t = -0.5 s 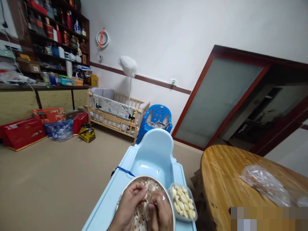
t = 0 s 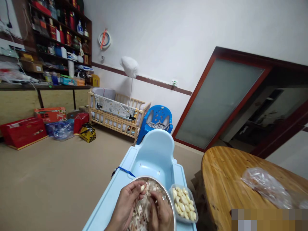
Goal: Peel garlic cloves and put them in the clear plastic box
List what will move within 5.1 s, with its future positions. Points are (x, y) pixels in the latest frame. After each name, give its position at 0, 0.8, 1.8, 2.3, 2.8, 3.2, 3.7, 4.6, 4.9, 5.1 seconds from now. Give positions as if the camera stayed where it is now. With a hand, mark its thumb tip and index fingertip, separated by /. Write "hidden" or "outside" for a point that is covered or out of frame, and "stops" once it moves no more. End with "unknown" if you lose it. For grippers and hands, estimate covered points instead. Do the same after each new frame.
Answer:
garlic clove: (143, 188) (141, 186) (147, 191) (147, 197) (143, 189) (144, 195) (147, 201) (146, 200) (146, 198) (145, 196)
left hand: (143, 183)/(145, 183) (145, 180)/(146, 180) (148, 187)/(149, 187) (149, 191)/(151, 194) (145, 187)/(144, 184) (146, 191)/(143, 193) (146, 194)/(144, 201) (148, 187)/(145, 202) stops
right hand: (154, 200)/(148, 195) (153, 193)/(148, 189) (152, 193)/(147, 191) (153, 196)/(151, 204) (152, 194)/(148, 196) (148, 200)/(145, 201) (150, 204)/(148, 208) (149, 200)/(148, 205) (149, 197)/(147, 203) (149, 194)/(147, 201)

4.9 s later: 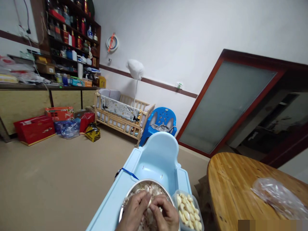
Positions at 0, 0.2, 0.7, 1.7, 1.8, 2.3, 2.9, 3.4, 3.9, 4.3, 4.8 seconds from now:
garlic clove: (150, 203) (149, 201) (148, 198) (151, 202) (151, 202) (149, 198) (151, 205) (151, 201) (149, 205) (154, 202) (168, 200)
left hand: (151, 192)/(149, 208) (150, 191)/(148, 208) (150, 189)/(150, 206) (153, 200)/(153, 208) (155, 199)/(156, 207) (152, 197)/(156, 197) (152, 208)/(159, 206) (154, 199)/(157, 200) (151, 194)/(148, 206) (151, 203)/(155, 196) (146, 204)/(150, 193)
right hand: (152, 202)/(151, 209) (153, 200)/(151, 206) (150, 200)/(148, 197) (158, 201)/(153, 209) (158, 200)/(153, 207) (157, 200)/(152, 202) (157, 204)/(153, 207) (157, 205)/(153, 214) (153, 206)/(149, 202) (157, 201)/(153, 202) (170, 203)/(168, 201)

